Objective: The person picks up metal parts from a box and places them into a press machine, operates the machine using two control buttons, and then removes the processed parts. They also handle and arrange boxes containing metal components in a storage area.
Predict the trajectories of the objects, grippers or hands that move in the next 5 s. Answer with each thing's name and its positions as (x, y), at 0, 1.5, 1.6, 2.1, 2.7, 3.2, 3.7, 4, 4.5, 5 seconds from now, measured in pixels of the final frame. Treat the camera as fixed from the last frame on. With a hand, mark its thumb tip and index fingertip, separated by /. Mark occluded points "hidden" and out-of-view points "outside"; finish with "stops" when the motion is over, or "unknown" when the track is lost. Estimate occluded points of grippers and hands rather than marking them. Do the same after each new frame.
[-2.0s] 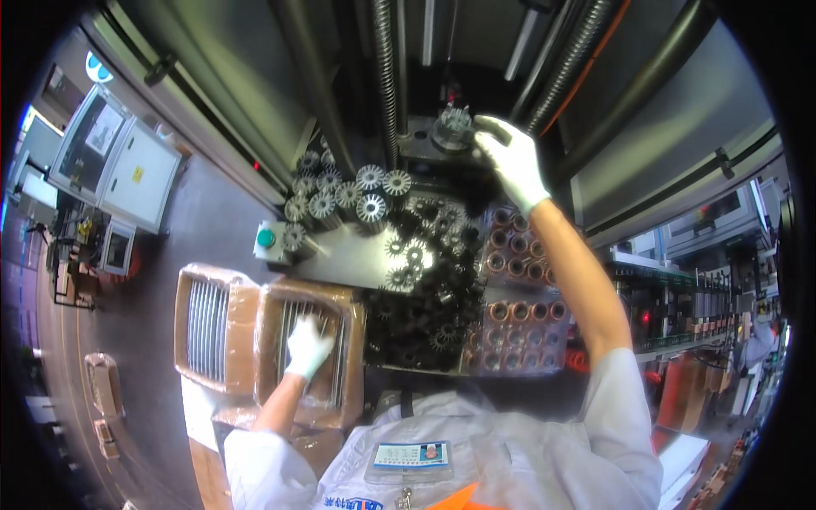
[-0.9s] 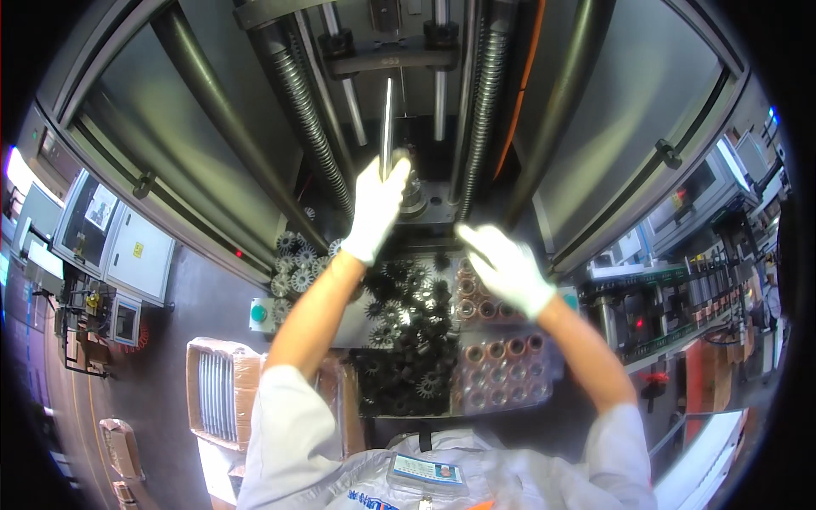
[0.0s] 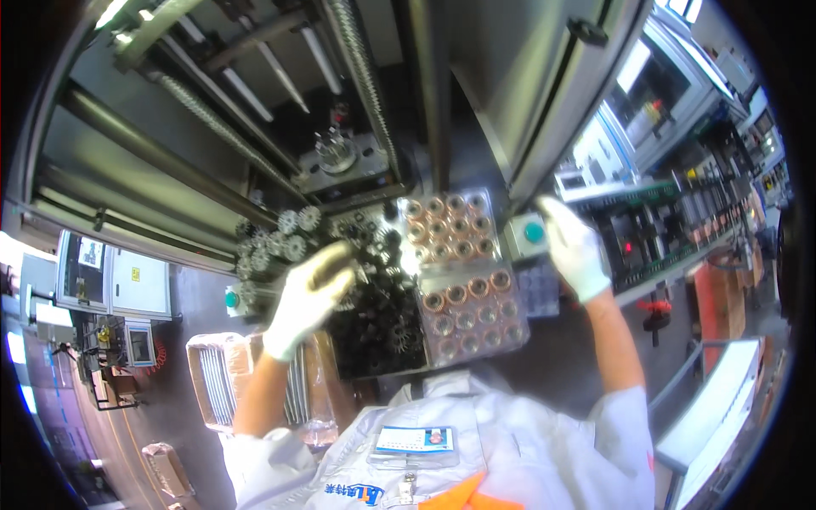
copper commutator ring: hidden (364, 430) (346, 466) outside outside outside outside outside outside outside
slotted steel rotor core: hidden hidden hidden outside outside (278, 286) hidden hidden hidden hidden
left hand: (346, 276)/(343, 251) (371, 441)/(366, 426) (353, 476)/(347, 462) outside outside outside outside outside outside outside
right hand: (552, 224)/(545, 203) (392, 410)/(369, 406) (356, 453)/(332, 457) (317, 501)/outside outside (278, 313)/(276, 282) (257, 331)/(249, 314) (305, 496)/(296, 503) (337, 500)/(343, 507) outside

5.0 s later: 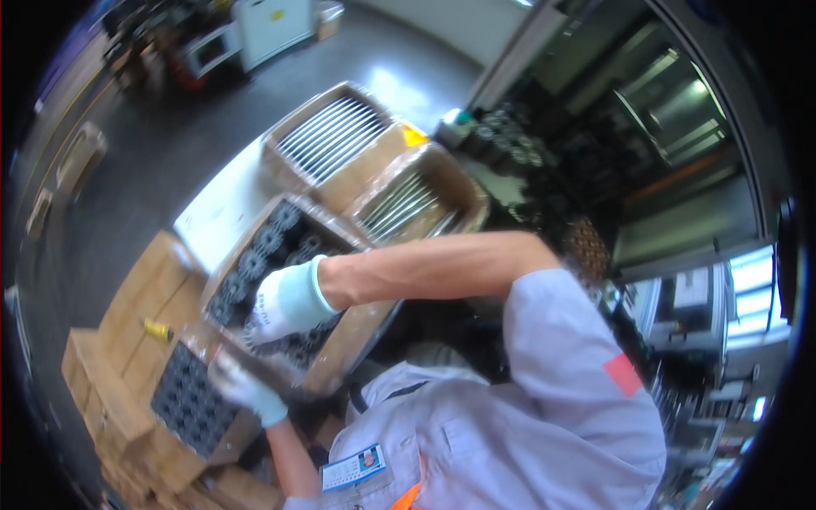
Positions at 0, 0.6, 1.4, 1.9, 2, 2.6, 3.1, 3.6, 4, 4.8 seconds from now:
steel shaft: hidden hidden hidden hidden (601, 157) (655, 358) hidden hidden hidden hidden
rotor core with black end caps: hidden hidden (577, 170) (588, 166) (593, 176) (646, 374) (636, 380) hidden hidden hidden
copper commutator ring: (214, 353) (402, 252) (526, 212) (559, 179) (572, 177) hidden hidden hidden (582, 166) hidden
slotted steel rotor core: (255, 337) (494, 165) (512, 161) stops
left hand: (218, 353)/(215, 350) (396, 264)/(382, 256) (514, 220)/(510, 218) (548, 185)/(542, 179) (561, 180)/(558, 174) (558, 158)/(561, 152) (549, 161)/(551, 147) (557, 173)/(565, 166) (443, 119)/(451, 108) (503, 187)/(518, 181)
right hand: (283, 324)/(265, 331) (515, 178)/(491, 163) (579, 177)/(603, 177) (587, 154)/(594, 160) (588, 173)/(589, 175) (642, 370)/(651, 376) (635, 377)/(647, 383) (601, 295)/(609, 282) (539, 220)/(542, 214) (575, 233)/(573, 224)

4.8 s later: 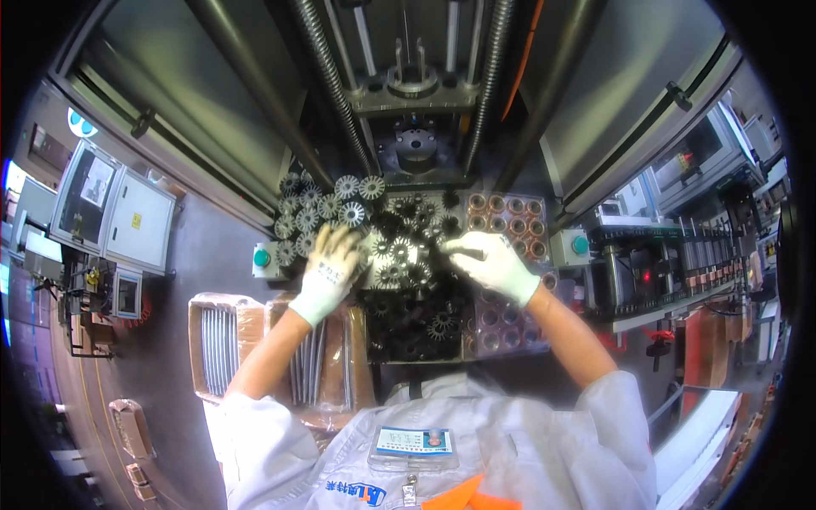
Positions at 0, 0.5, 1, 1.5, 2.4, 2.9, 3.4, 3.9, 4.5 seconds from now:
slotted steel rotor core: (347, 249) (350, 231) (354, 167) (404, 108) (412, 125) stops
black plastic end cap: (440, 249) (415, 117) (415, 116) hidden hidden hidden hidden hidden hidden
black plastic end cap: hidden hidden hidden hidden hidden (408, 222) (413, 115) stops
steel shaft: hidden hidden hidden hidden hidden (315, 330) (323, 368) (321, 241) (391, 34)
left hand: (353, 272)/(356, 258) (353, 255)/(333, 243) (379, 181)/(355, 168) (399, 126)/(383, 111) (406, 146)/(400, 115) (328, 342)/(319, 335) (327, 388)/(327, 383) (341, 259)/(339, 254) (418, 39)/(413, 54)
right hand: (455, 259)/(445, 248) (428, 118)/(420, 101) (426, 113)/(421, 99) (426, 116)/(426, 107) (422, 243)/(409, 237) (430, 235)/(424, 231) (431, 112)/(425, 98) (441, 136)/(417, 112) (556, 260)/(550, 242)

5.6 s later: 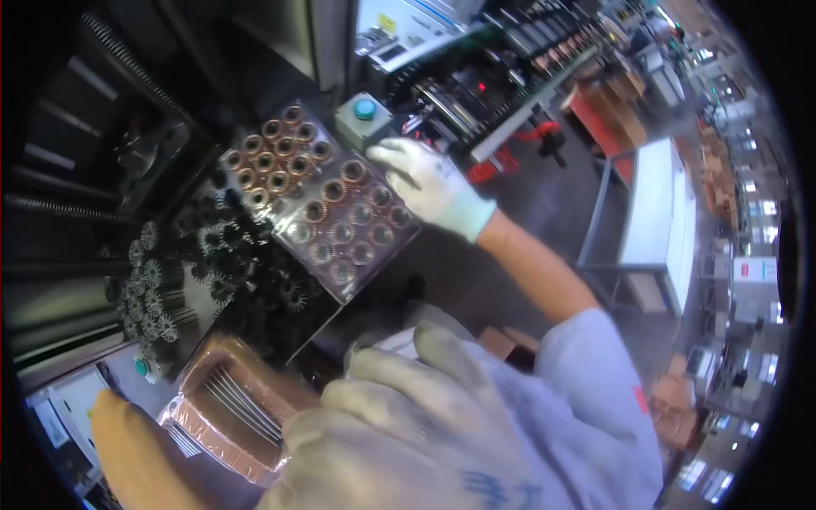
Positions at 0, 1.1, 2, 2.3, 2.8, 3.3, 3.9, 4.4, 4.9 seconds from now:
handful of black plastic end caps: hidden hidden (496, 394) (493, 392) (492, 396) (489, 397) (492, 395) (523, 403) (561, 391)
left hand: (491, 420)/(513, 350) (586, 381)/(562, 370) (509, 382)/(492, 391) (502, 379)/(493, 389) (504, 378)/(494, 388) (497, 381)/(496, 390) (501, 381)/(496, 390) (534, 387)/(529, 397) (572, 369)/(573, 379)
right hand: (395, 179)/(377, 155) (539, 420)/(524, 415) (515, 391)/(515, 394) (508, 389)/(510, 392) (507, 391)/(507, 392) (504, 389)/(502, 390) (505, 388)/(506, 388) (542, 393)/(540, 393) (582, 373)/(580, 372)

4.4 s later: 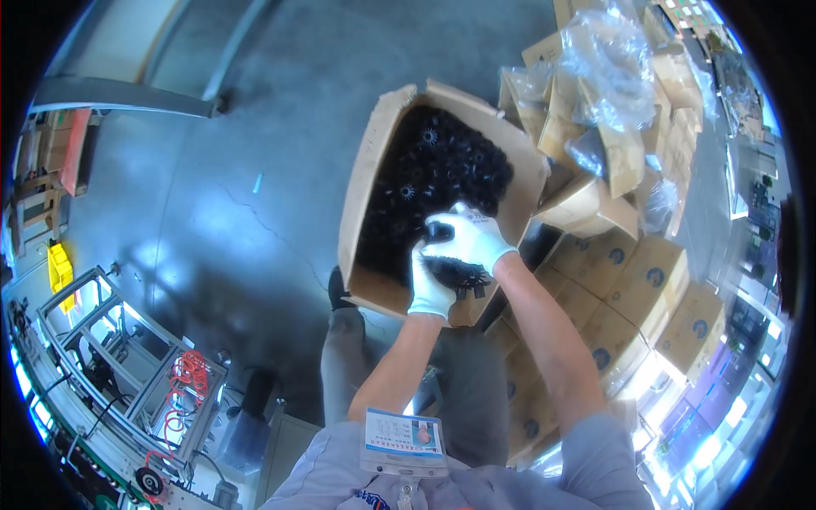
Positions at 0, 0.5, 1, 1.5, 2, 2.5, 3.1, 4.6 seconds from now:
handful of black plastic end caps: (455, 264) (404, 290) (201, 469) outside outside outside stops
left hand: (419, 240)/(447, 230) (328, 290)/(359, 259) (193, 507)/(182, 503) outside outside outside outside (375, 426)/(379, 423)
right hand: (427, 253)/(434, 221) (314, 331)/(325, 269) outside/(185, 493) outside outside outside outside (355, 379)/(359, 376)

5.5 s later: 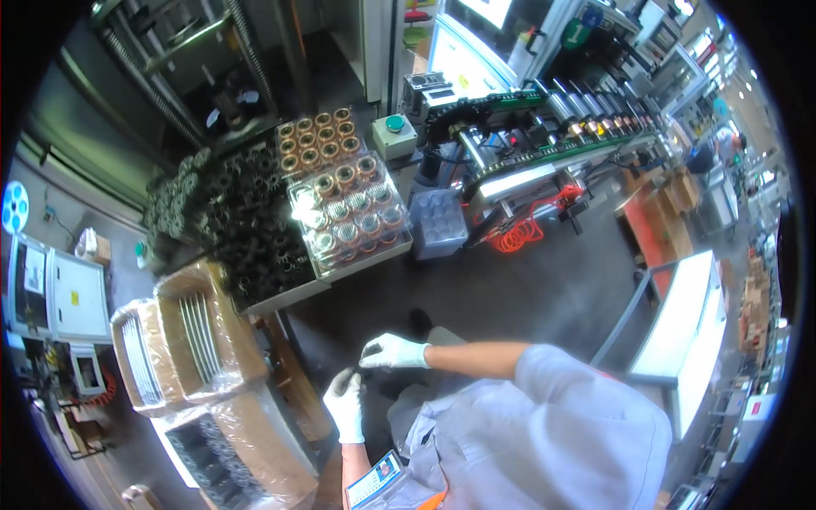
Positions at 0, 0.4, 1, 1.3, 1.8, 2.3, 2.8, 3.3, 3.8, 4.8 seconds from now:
slotted steel rotor core: (229, 105) (229, 105) (229, 105) (229, 105) (229, 105) (229, 105) (228, 96) (232, 99) (228, 95) (342, 73)
steel shaft: hidden hidden hidden hidden hidden (206, 73) (209, 71) (215, 74) (210, 70) (269, 80)
small black plastic end cap: (353, 372) (238, 273) hidden hidden hidden hidden hidden hidden hidden hidden
copper commutator ring: (325, 185) (325, 185) (325, 185) (330, 185) (323, 177) (182, 208) (177, 223) (196, 167) (200, 165) (218, 142)
left hand: (357, 377)/(352, 370) (240, 276)/(234, 270) (330, 213)/(330, 198) (336, 205)/(332, 196) (327, 193)/(321, 187) (179, 219)/(187, 220) (179, 235)/(183, 230) (198, 177)/(197, 180) (201, 174)/(199, 176) (215, 146)/(214, 146)
right hand: (363, 364)/(365, 366) (377, 306)/(370, 303) (410, 254)/(411, 256) (373, 263)/(361, 244) (372, 254)/(359, 242) (263, 157)/(271, 125) (225, 114)/(243, 77) (226, 118)/(238, 101) (222, 111)/(231, 92) (386, 70)/(350, 73)

